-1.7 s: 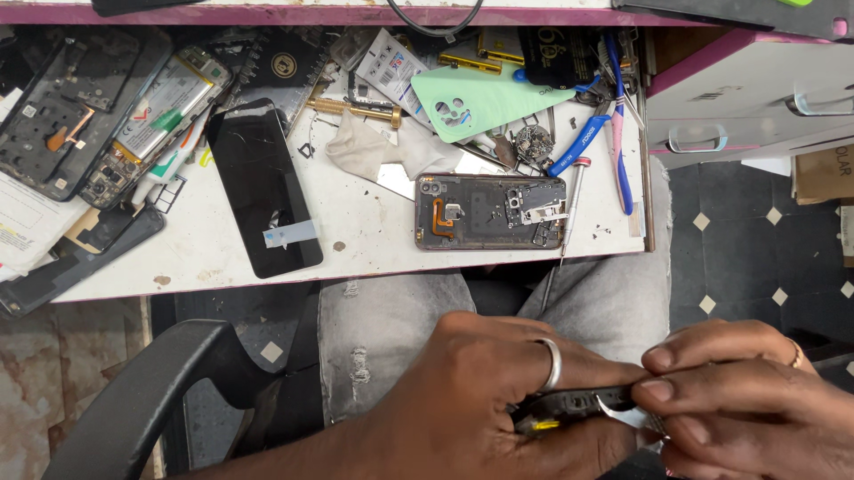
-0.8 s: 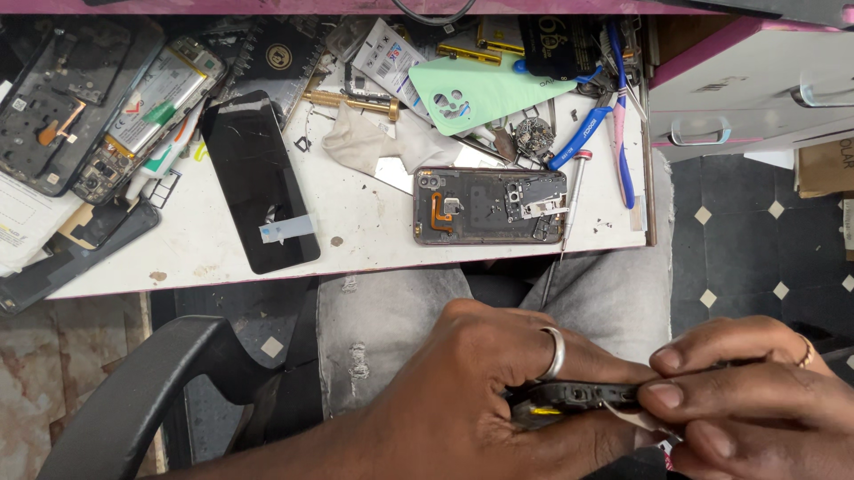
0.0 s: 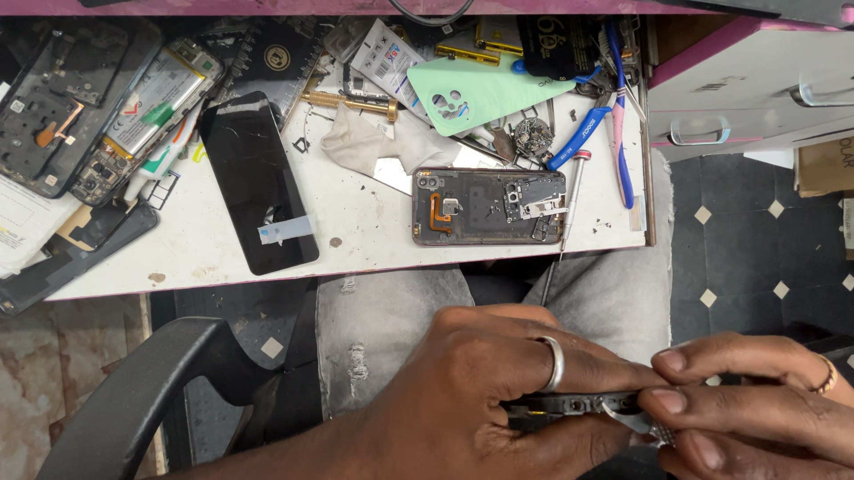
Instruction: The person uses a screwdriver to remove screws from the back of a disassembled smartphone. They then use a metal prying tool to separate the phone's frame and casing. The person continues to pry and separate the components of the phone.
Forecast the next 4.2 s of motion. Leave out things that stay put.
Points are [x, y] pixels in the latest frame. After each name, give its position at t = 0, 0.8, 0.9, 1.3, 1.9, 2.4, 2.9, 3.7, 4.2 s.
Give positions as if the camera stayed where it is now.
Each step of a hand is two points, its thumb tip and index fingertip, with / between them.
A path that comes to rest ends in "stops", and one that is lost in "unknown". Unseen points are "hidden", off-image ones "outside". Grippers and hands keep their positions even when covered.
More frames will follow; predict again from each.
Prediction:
opened smartphone with exposed battery: [574, 405] [581, 412] [592, 408] [546, 379] [549, 317] [535, 302] [574, 142] [595, 86] [547, 272]
thin metal prying tool: [640, 424] [645, 434] [720, 412] [587, 354] [610, 307] [610, 292] [677, 151] [680, 75] [729, 294]
left hand: [621, 449]/[635, 392] [619, 451]/[640, 395] [622, 453]/[632, 396] [566, 387]/[575, 350] [508, 310]/[500, 299] [456, 272]/[453, 274] [436, 238]/[455, 246] [456, 253]/[465, 291] [496, 295]/[477, 272]
right hand: [679, 430]/[671, 405] [691, 436]/[689, 423] [738, 426]/[725, 391] [632, 364]/[610, 334] [572, 311]/[587, 305] [567, 283]/[573, 268] [593, 94]/[593, 83] [599, 24]/[598, 26] [612, 225]/[595, 231]

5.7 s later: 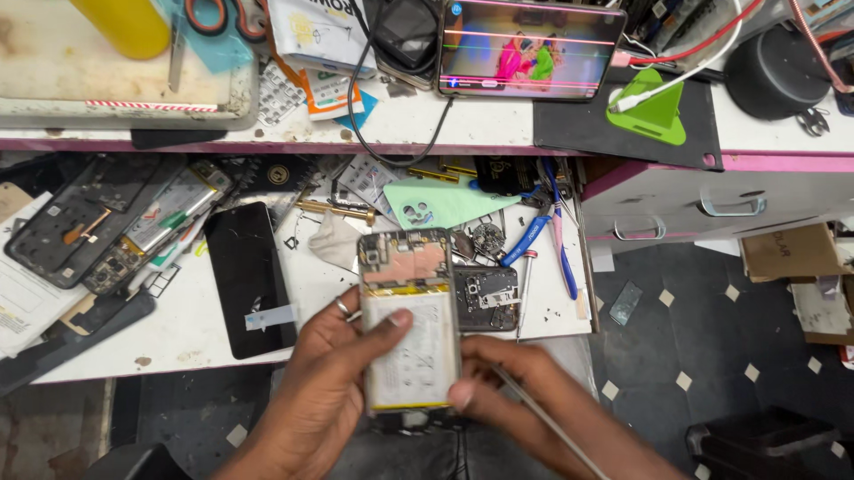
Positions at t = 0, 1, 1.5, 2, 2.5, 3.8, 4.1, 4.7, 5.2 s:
opened smartphone with exposed battery: [408, 329] [413, 338] [420, 338] [421, 333] [420, 332] [409, 337] [409, 339] [401, 339] [387, 343]
thin metal prying tool: [544, 419] [586, 297] [649, 232] [668, 246] [714, 198] [739, 127] [738, 117] stops
left hand: [404, 317]/[413, 286] [406, 325]/[403, 269] [404, 326]/[413, 276] [406, 319]/[414, 283] [405, 318]/[413, 283] [388, 314]/[392, 287] [389, 309]/[393, 289] [377, 308]/[388, 283] [353, 307]/[377, 306]
right hand: [465, 376]/[457, 338] [601, 255]/[598, 232] [651, 216]/[647, 220] [676, 201]/[682, 222] [705, 203]/[721, 194] [746, 155]/[757, 140] [744, 136]/[761, 133] [696, 208]/[699, 207] [509, 352]/[508, 338]

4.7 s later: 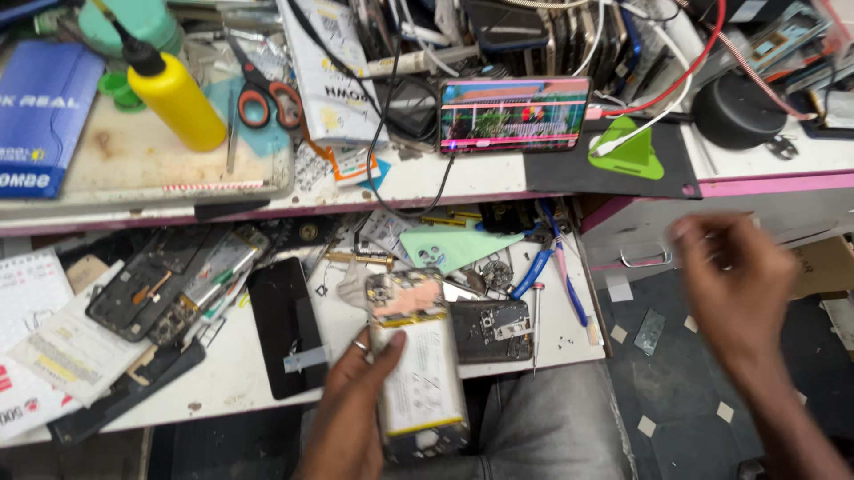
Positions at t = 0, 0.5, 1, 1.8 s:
opened smartphone with exposed battery: [416, 364] [405, 369] [427, 426] [426, 410]
left hand: [394, 335]/[403, 315] [373, 337]/[394, 336] [396, 384]/[416, 382] [413, 364]/[427, 371]
right hand: [670, 231]/[674, 230] [517, 373]/[516, 361] [546, 342]/[565, 345] [512, 330]/[506, 296]

